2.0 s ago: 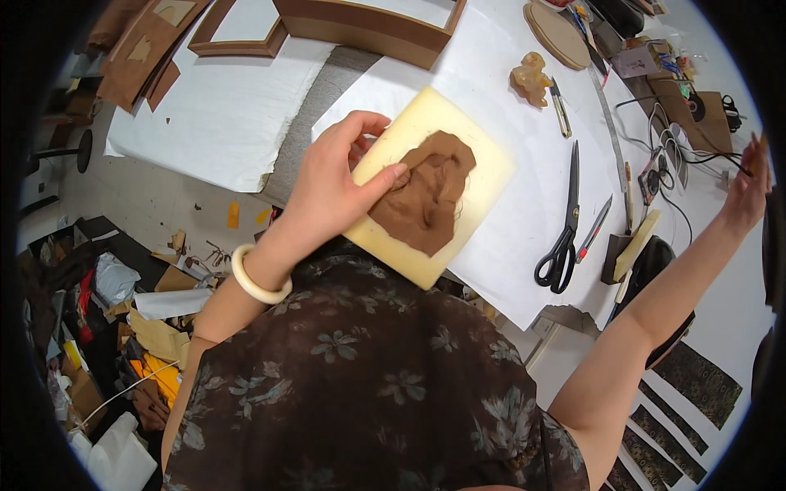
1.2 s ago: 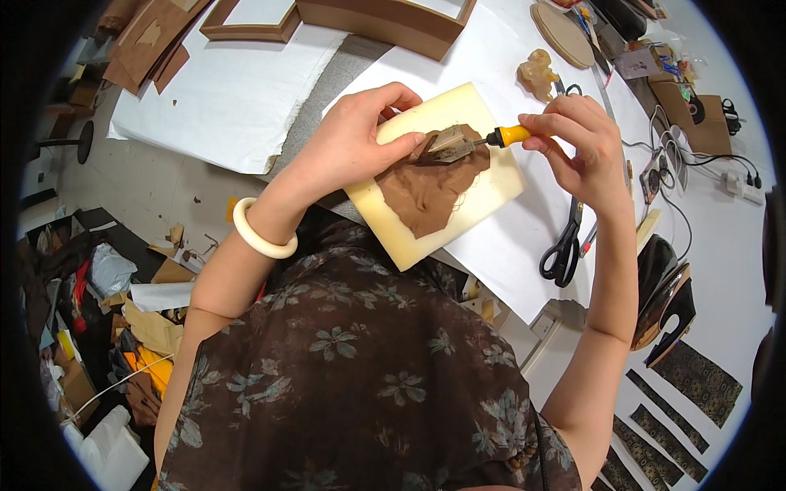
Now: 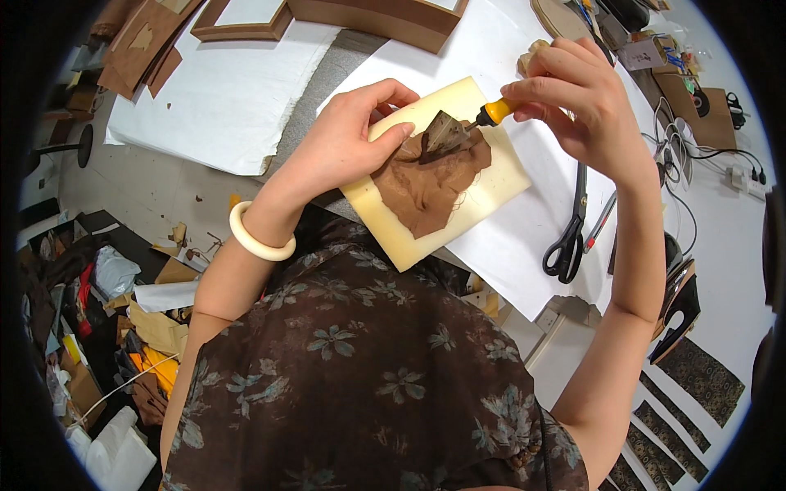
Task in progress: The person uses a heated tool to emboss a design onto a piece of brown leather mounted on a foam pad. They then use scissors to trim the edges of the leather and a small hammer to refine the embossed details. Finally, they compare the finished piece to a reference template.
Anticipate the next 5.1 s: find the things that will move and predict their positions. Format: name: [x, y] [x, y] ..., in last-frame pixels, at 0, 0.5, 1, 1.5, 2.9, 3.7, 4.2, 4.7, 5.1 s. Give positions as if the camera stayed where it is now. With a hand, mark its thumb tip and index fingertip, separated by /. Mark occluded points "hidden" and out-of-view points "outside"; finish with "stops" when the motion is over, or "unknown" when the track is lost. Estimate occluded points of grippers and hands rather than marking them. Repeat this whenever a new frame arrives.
yellow foam pad with brown leather inset: [432, 177] [431, 175] [433, 177] [431, 176] [431, 165] [452, 161] [445, 131] [486, 133] [486, 133]
yellow-handled mini iron: [486, 117] [481, 109] [479, 111] [499, 117] [469, 98] [723, 172] [649, 36] hidden hidden
left hand: [408, 125]/[413, 109] [409, 125]/[413, 111] [405, 118]/[415, 108] [399, 114]/[411, 108] [373, 104]/[397, 103] [412, 158]/[406, 80] [438, 148]/[409, 79] [175, 62]/[165, 59] [154, 60]/[124, 78]
right hand: [522, 108]/[516, 95] [505, 100]/[504, 85] [506, 108]/[503, 88] [526, 122]/[528, 100] [489, 103]/[495, 93] [725, 184]/[724, 183] [675, 56]/[681, 60] [674, 116]/[676, 114] [621, 187]/[623, 183]

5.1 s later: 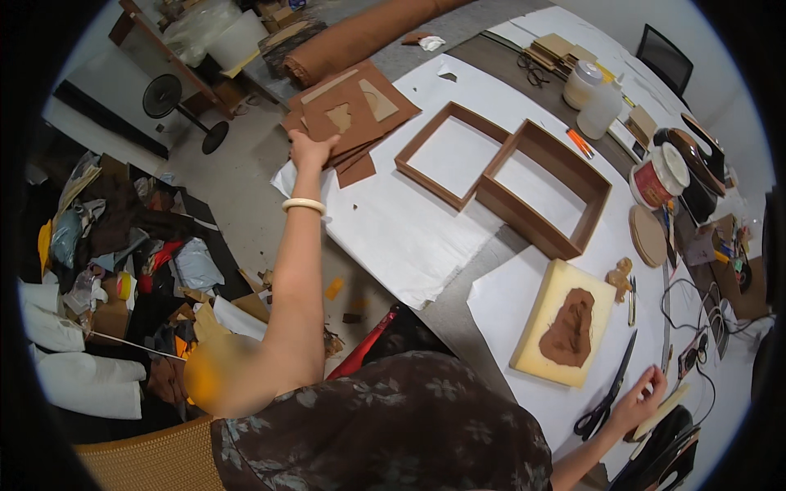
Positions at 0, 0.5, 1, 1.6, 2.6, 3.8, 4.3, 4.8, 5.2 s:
brown panel with figure-shaped cutout: [349, 112] [487, 183] [584, 330] [570, 327] [562, 342] [564, 340] [562, 338] [568, 343] [562, 341]
left hand: [340, 136]/[308, 130] [452, 114]/[448, 56] [535, 306]/[542, 278] [515, 369]/[541, 295] [501, 382]/[533, 307] [512, 379]/[540, 344] [512, 379]/[540, 344] [512, 383]/[548, 322] [497, 379]/[530, 312]
right hand: [651, 376]/[655, 372] [630, 327]/[666, 300] [614, 363]/[623, 348] [544, 373]/[597, 347] [516, 391]/[584, 368] [557, 359]/[565, 337] [548, 348]/[569, 324] [591, 376]/[615, 359] [521, 395]/[584, 366]

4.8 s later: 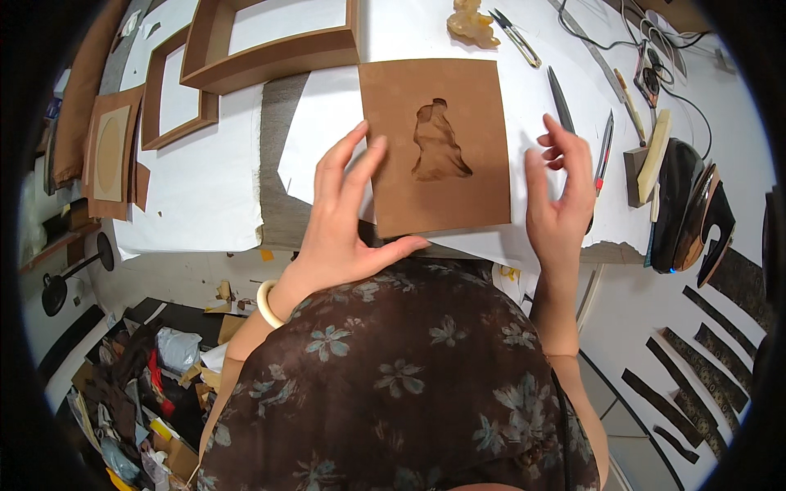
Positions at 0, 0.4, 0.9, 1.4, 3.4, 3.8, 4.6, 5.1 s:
yellow foam pad with brown leather inset: [438, 145] [435, 142] [433, 149] [433, 149] [419, 131] [456, 140] [456, 140] [418, 144]
brown panel with figure-shaped cutout: [437, 147] [436, 147] [434, 150] [430, 155] [650, 204] [644, 225] [635, 224] [552, 187]
left hand: [421, 237]/[390, 141] [407, 240]/[366, 144] [404, 224]/[351, 135] [357, 173]/[341, 132] [397, 216]/[408, 168] [509, 231]/[541, 215] [278, 245]/[269, 240] [359, 157]/[347, 125]
right hand: [520, 160]/[539, 119] [452, 234]/[504, 149] [474, 198]/[503, 161] [485, 145]/[507, 132] [594, 164]/[538, 102] [584, 175]/[536, 112] [629, 184]/[612, 155] [540, 136]/[507, 138]

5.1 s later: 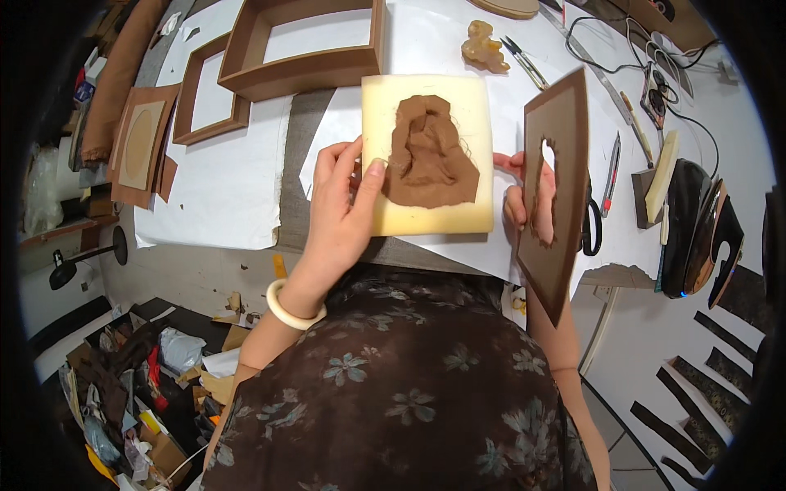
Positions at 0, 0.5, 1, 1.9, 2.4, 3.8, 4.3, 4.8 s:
yellow foam pad with brown leather inset: [427, 153] [271, 128] [407, 179] [405, 193] stops
brown panel with figure-shaped cutout: [553, 194] [483, 189] [500, 219] stops
large black tailor's scissors: [591, 221] [591, 221] [584, 177] [547, 188] [532, 180] [554, 173] [539, 200] [531, 179]
left hand: [375, 170]/[366, 141] [261, 209]/[214, 170] [357, 238]/[367, 233] [415, 141]/[416, 139] [421, 139]/[416, 136] [359, 169]/[364, 151] [419, 140]/[418, 139] [413, 125]/[412, 128]
right hand: [547, 155]/[515, 158] [551, 159]/[545, 153] [578, 235]/[594, 215] [581, 246]/[586, 214] [579, 238]/[580, 197] [584, 233]/[592, 195] [574, 254]/[581, 216] [580, 233]/[577, 196]

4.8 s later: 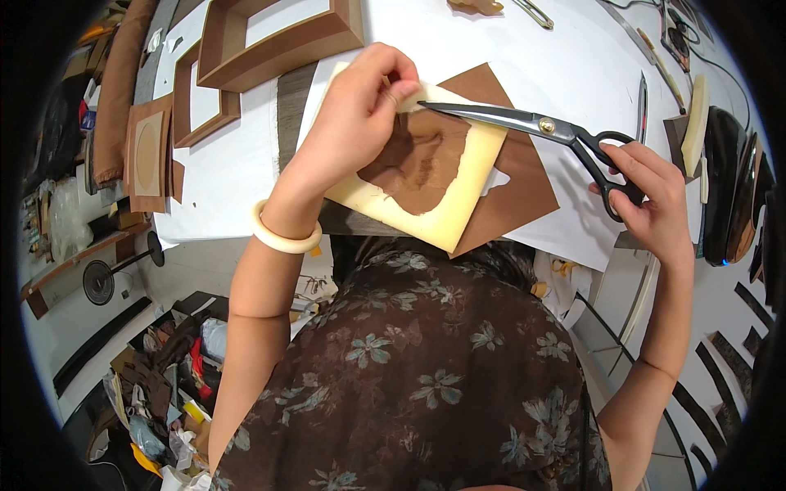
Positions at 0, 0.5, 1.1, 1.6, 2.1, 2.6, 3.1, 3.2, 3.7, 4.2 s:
large black tailor's scissors: [547, 126] [535, 136] [524, 129] [534, 133] [532, 129] [556, 127] [526, 139] [524, 145] [509, 130] [510, 125]
left hand: [402, 81]/[402, 84] [391, 102]/[390, 93] [391, 97]/[385, 94] [393, 101]/[388, 98] [395, 94]/[388, 93] [222, 205]/[227, 224] [370, 108]/[367, 96] [376, 109]/[371, 99] [371, 102]/[368, 103] [372, 98]/[365, 99]
right hand: [612, 189]/[603, 145] [595, 201]/[591, 152] [597, 195]/[585, 146] [596, 199]/[593, 149] [597, 189]/[591, 143] [601, 194]/[605, 150] [589, 202]/[583, 157] [589, 209]/[581, 162] [584, 190]/[570, 143] [582, 186]/[569, 137]

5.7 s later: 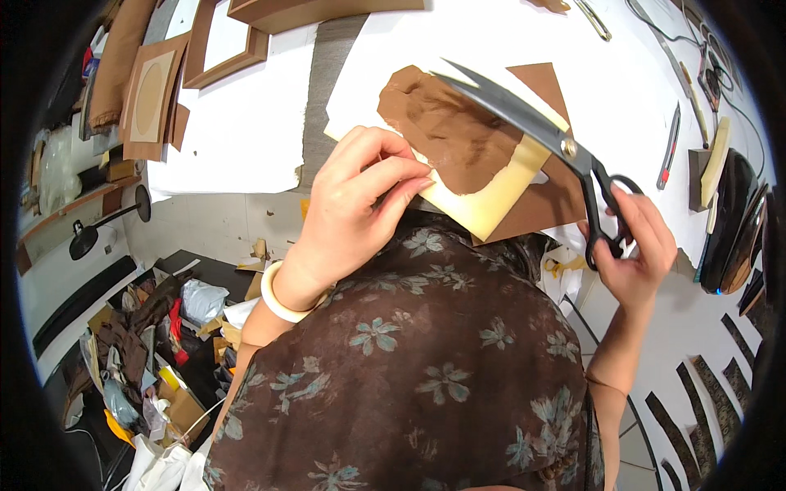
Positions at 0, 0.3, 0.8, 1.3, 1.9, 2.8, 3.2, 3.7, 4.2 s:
large black tailor's scissors: [569, 147] [562, 231] [542, 225] [539, 229] [533, 231] [553, 159] [534, 148] [627, 117] [612, 104]
left hand: [415, 177]/[415, 168] [417, 171]/[415, 166] [405, 170]/[408, 163] [408, 169]/[409, 165] [403, 168]/[404, 164] [321, 179]/[322, 171] [374, 71]/[367, 71] [197, 201]/[169, 200] [356, 165]/[332, 125]
right hand: [601, 228]/[611, 183] [591, 287]/[610, 247] [589, 284]/[601, 246] [588, 287]/[601, 252] [582, 268]/[592, 253] [583, 241]/[595, 192] [563, 227]/[579, 182] [631, 180]/[647, 154] [558, 129]/[565, 97]

